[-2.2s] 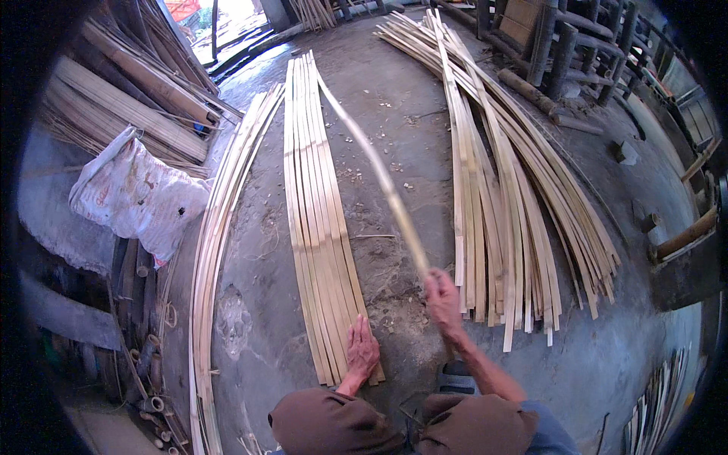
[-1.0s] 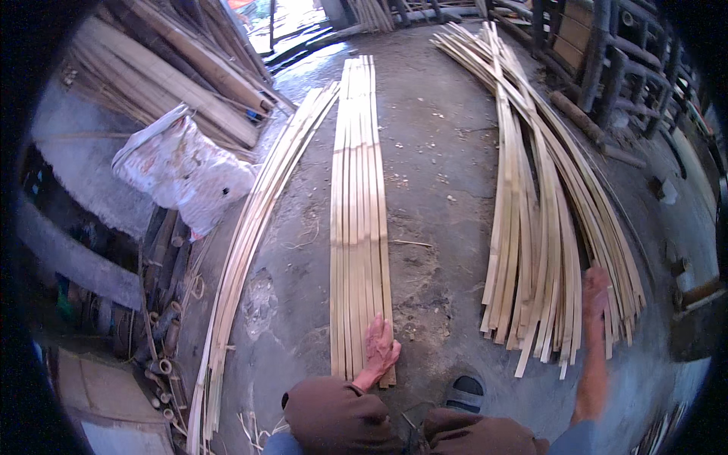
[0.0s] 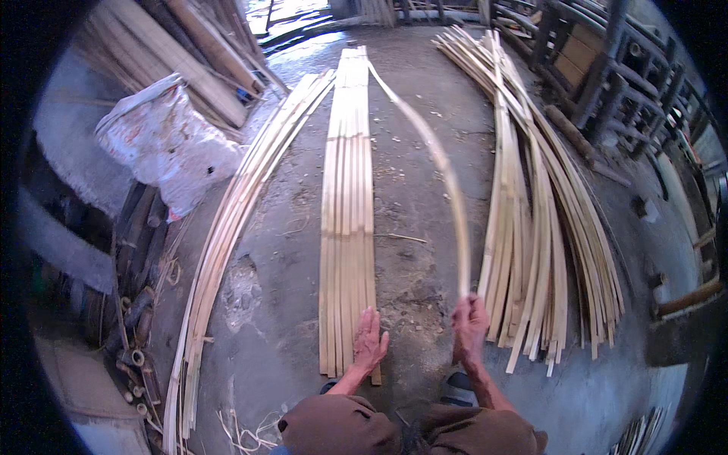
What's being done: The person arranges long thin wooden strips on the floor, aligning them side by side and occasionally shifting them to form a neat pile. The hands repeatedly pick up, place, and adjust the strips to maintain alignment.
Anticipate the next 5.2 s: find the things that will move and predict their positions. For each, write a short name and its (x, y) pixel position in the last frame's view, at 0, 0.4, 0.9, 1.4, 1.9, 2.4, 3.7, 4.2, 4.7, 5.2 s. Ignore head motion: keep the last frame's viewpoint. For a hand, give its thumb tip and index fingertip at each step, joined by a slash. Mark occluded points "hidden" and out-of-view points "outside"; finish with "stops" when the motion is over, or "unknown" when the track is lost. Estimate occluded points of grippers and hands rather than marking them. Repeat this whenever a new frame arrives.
long thin bamboo strip: (445, 168) (544, 157) (547, 185) hidden hidden hidden hidden hidden hidden hidden
long thin bamboo strip: (369, 199) (369, 199) (369, 199) (377, 208) (491, 165) (565, 178) hidden hidden hidden hidden
long thin bamboo strip: (362, 199) (362, 199) (362, 199) (362, 199) (362, 199) (362, 199) (370, 215) (456, 166) (506, 180) (509, 186)
left hand: (385, 334)/(375, 313) (377, 332)/(367, 310) (374, 330)/(364, 310) (390, 324)/(378, 308) (377, 332)/(369, 315) (369, 339)/(362, 321) (382, 327)/(376, 322) (362, 334)/(346, 316) (357, 331)/(344, 315) (360, 325)/(348, 313)
right hand: (461, 302)/(458, 302) (530, 297)/(536, 287) (536, 293)/(547, 280) (440, 328)/(438, 323) (504, 302)/(508, 293) (591, 270)/(596, 266) (382, 331)/(387, 333) (464, 298)/(468, 288) (493, 287)/(505, 273) (490, 272)/(500, 258)

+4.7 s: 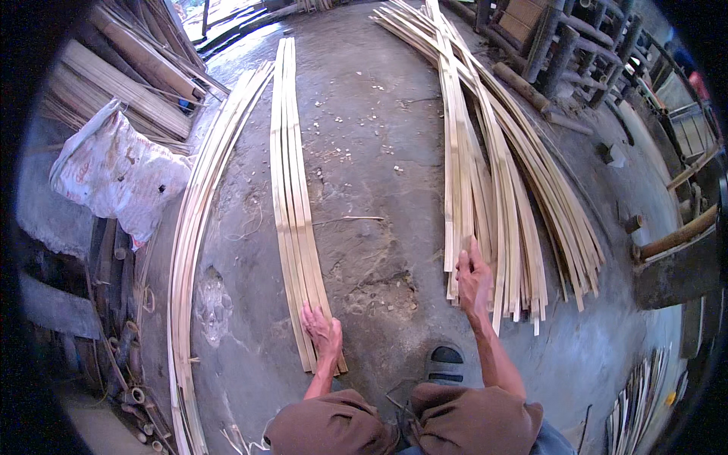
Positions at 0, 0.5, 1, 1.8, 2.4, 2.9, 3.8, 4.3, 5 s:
long thin bamboo strip: (304, 193) (304, 193) (343, 194) (526, 143) hidden hidden hidden hidden hidden
long thin bamboo strip: (297, 193) (297, 193) (297, 193) (297, 193) (315, 202) (338, 207) (498, 155) (498, 165) hidden
long thin bamboo strip: (289, 193) (289, 193) (289, 193) (289, 193) (289, 193) (289, 193) (289, 193) (294, 199) (333, 191)
left hand: (335, 320)/(319, 306) (337, 314)/(323, 304) (364, 311)/(352, 299) (339, 325)/(331, 312) (344, 324)/(329, 308) (368, 321)/(362, 301) (318, 317)/(302, 304) (318, 313)/(307, 302) (369, 313)/(358, 301)
right hand: (463, 254)/(474, 238) (458, 239)/(467, 223) (385, 304)/(380, 310) (563, 237)/(568, 229) (495, 270)/(492, 262) (376, 309)/(380, 305) (497, 265)/(509, 252) (503, 272)/(512, 261) (385, 310)/(380, 313)

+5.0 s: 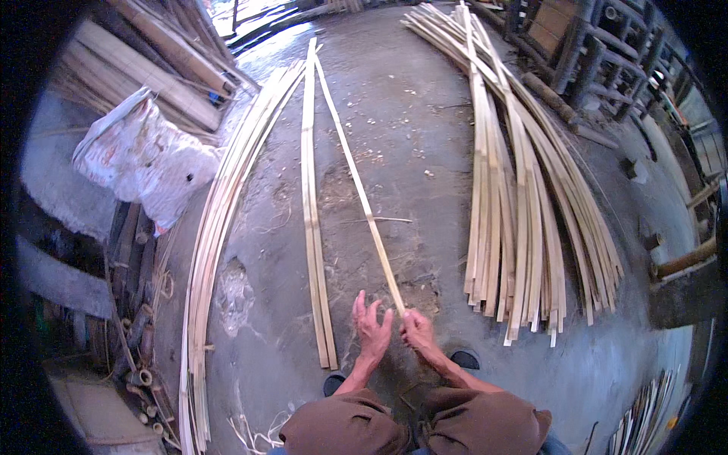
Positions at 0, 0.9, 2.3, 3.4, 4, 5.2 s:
long thin bamboo strip: (361, 191) (547, 149) hidden hidden hidden hidden
long thin bamboo strip: (313, 199) (313, 199) (313, 199) (447, 138) (486, 156) hidden
long thin bamboo strip: (306, 199) (306, 199) (315, 204) (321, 199) (319, 195) (480, 117)
left hand: (388, 314)/(377, 302) (340, 326)/(332, 314) (345, 314)/(331, 299) (349, 318)/(344, 310) (347, 316)/(343, 307) (374, 340)/(374, 334)
right hand: (404, 312)/(398, 316) (589, 243)/(593, 236) (358, 326)/(357, 321) (460, 266)/(470, 244) (479, 257)/(489, 245) (517, 259)/(526, 245)

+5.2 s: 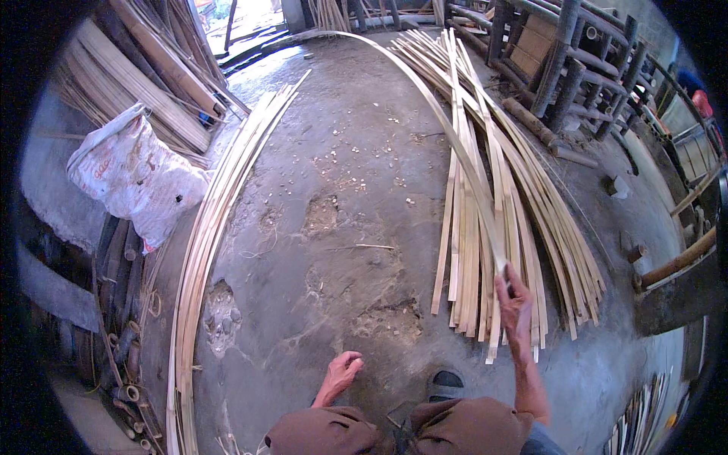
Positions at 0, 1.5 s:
long thin bamboo strip: (458, 148) (541, 182)
left hand: (359, 361)/(359, 356) (326, 384)/(324, 379)
right hand: (495, 282)/(504, 267) (575, 276)/(582, 267)

